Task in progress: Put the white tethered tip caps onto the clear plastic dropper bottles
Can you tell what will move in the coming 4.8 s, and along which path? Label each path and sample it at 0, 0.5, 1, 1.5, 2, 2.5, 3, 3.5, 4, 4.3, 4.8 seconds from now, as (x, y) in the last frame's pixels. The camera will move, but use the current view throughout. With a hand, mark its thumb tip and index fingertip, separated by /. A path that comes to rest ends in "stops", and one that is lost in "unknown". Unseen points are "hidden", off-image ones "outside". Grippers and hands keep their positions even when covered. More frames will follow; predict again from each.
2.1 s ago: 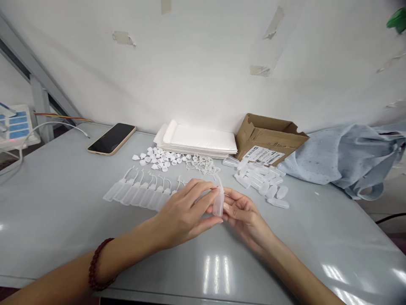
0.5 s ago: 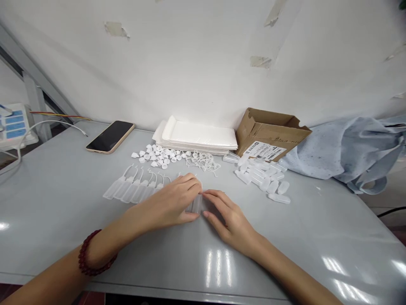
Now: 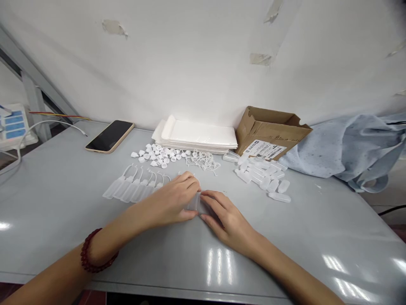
left hand: (195, 209)/(200, 198) (196, 210)/(201, 196) (199, 209)/(200, 197) (195, 209)/(198, 201) (197, 210)/(200, 199) (198, 209)/(202, 196) (195, 208)/(200, 194) (195, 208)/(200, 195) (198, 212)/(201, 194) (203, 201)/(202, 189) (202, 167)/(205, 169)
right hand: (204, 216)/(197, 199) (205, 216)/(198, 199) (206, 216)/(198, 200) (206, 215)/(199, 199) (206, 216)/(200, 200) (208, 213)/(203, 198) (208, 212)/(202, 197) (208, 213)/(201, 198) (210, 211)/(204, 195) (231, 185)/(228, 174) (244, 178)/(238, 173)

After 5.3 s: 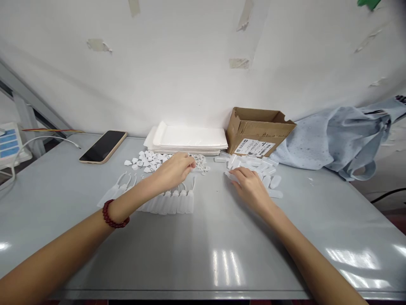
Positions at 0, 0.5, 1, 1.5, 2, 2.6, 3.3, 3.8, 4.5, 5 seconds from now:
clear plastic dropper bottle: (232, 177) (231, 175) (227, 178) (212, 188) (205, 199) (206, 203) (206, 202) (206, 203) (207, 209) (206, 209)
white tethered tip cap: (192, 164) (183, 147) (182, 151) (200, 181) (202, 190) (205, 191) (205, 193) (207, 197) stops
left hand: (191, 166)/(192, 171) (183, 147)/(185, 148) (181, 151)/(182, 156) (200, 179)/(201, 183) (201, 192)/(202, 195) (203, 194)/(204, 191) (202, 195)/(206, 192) (207, 199)/(210, 197) (201, 205)/(212, 195) (209, 216)/(209, 196)
right hand: (236, 179)/(229, 174) (234, 178)/(228, 170) (230, 181)/(224, 174) (215, 194)/(212, 184) (208, 203)/(207, 192) (207, 205)/(206, 190) (206, 207)/(204, 192) (205, 208)/(203, 194) (204, 208)/(208, 200) (202, 208)/(208, 199)

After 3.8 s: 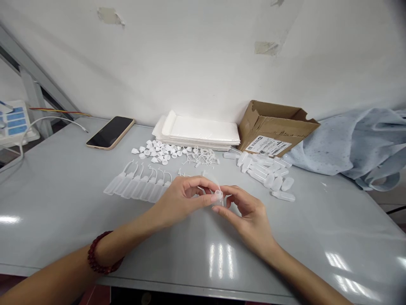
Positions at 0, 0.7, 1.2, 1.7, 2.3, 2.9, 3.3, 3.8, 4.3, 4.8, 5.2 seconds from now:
clear plastic dropper bottle: (218, 201) (218, 206) (216, 206) (215, 206) (209, 200) (206, 197) (205, 197) (205, 198) stops
white tethered tip cap: (218, 194) (219, 193) (218, 192) (218, 191) (211, 188) (207, 185) (207, 186) stops
left hand: (219, 196)/(222, 194) (212, 202)/(224, 192) (218, 213)/(219, 193) (214, 213)/(218, 194) (208, 207)/(211, 191) (205, 203)/(208, 188) (205, 204)/(208, 190) (204, 205)/(208, 191) (204, 209)/(205, 191) (188, 169)/(187, 175) (193, 165)/(191, 171)
right hand: (215, 205)/(215, 191) (215, 205)/(218, 197) (212, 206)/(217, 196) (222, 189)/(221, 200) (217, 194)/(211, 191) (213, 201)/(208, 193) (211, 202)/(207, 193) (210, 204)/(205, 194) (211, 204)/(207, 193) (219, 195)/(215, 185) (251, 171)/(247, 162)

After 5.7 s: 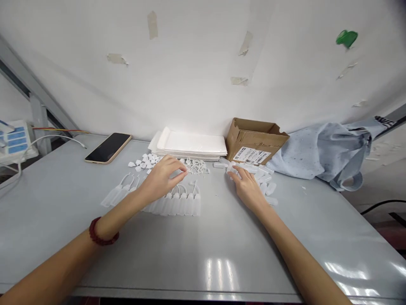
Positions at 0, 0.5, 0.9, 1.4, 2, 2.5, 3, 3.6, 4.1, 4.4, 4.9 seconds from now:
clear plastic dropper bottle: (232, 172) (227, 175) (207, 195) (205, 199) (205, 202) (205, 205) (206, 205) (206, 209) (205, 208) (205, 208) (208, 205)
white tethered tip cap: (187, 172) (185, 176) (198, 189) (199, 192) (204, 193) (205, 193) (207, 192) (206, 197) (206, 196) (207, 195) (210, 192)
left hand: (185, 171)/(185, 175) (184, 180)/(188, 181) (193, 191)/(199, 192) (196, 194)/(203, 195) (194, 202)/(209, 197) (194, 202)/(207, 199) (208, 213)/(207, 191) (207, 215)/(206, 197) (207, 216)/(205, 195) (207, 214)/(205, 197) (208, 212)/(211, 193)
right hand: (242, 181)/(228, 174) (233, 178)/(224, 173) (212, 197)/(207, 184) (207, 203)/(204, 189) (207, 202)/(203, 192) (205, 202)/(207, 195) (206, 199)/(209, 196) (209, 195)/(208, 200) (211, 198)/(209, 201) (212, 198)/(209, 202) (211, 195)/(211, 189)

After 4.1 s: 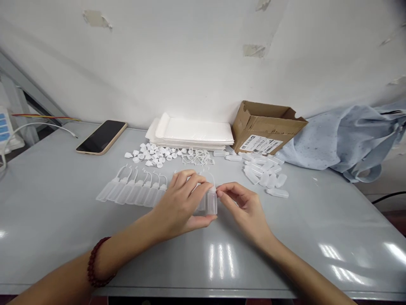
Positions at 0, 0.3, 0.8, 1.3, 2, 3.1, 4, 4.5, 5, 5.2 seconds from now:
left hand: (214, 211)/(211, 189) (213, 209)/(211, 190) (215, 207)/(219, 187) (214, 208)/(218, 192) (215, 213)/(217, 191) (215, 209)/(210, 189) (213, 205)/(208, 189) (213, 212)/(208, 187) (186, 164)/(185, 161) (177, 160)/(177, 161)
right hand: (219, 192)/(216, 195) (219, 192)/(216, 196) (219, 190)/(217, 182) (218, 192)/(219, 189) (217, 190)/(211, 193) (214, 197)/(209, 193) (213, 201)/(209, 195) (215, 198)/(210, 194) (246, 174)/(244, 166) (252, 176)/(248, 169)

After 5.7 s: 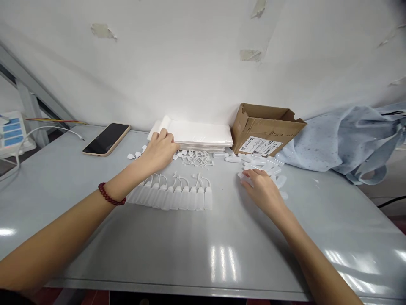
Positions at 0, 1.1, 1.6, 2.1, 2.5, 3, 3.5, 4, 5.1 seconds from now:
clear plastic dropper bottle: (245, 178) (214, 189) (212, 191) (213, 193) (213, 194) (219, 197) (220, 197) (220, 198) (219, 200)
white tethered tip cap: (176, 152) (206, 183) (209, 184) (212, 187) (213, 188) (218, 184) (220, 184) (221, 186) (219, 188)
left hand: (175, 149)/(177, 153) (208, 182)/(208, 187) (209, 186)/(214, 189) (213, 192)/(216, 197) (217, 190)/(218, 193) (211, 192)/(216, 189) (214, 199)/(219, 188) (220, 208)/(220, 193) (220, 210)/(220, 194)
right hand: (246, 180)/(242, 176) (217, 197)/(215, 183) (217, 197)/(211, 183) (216, 199)/(212, 185) (216, 198)/(213, 189) (217, 193)/(219, 187) (217, 194)/(222, 188) (217, 192)/(224, 190) (218, 192)/(219, 194)

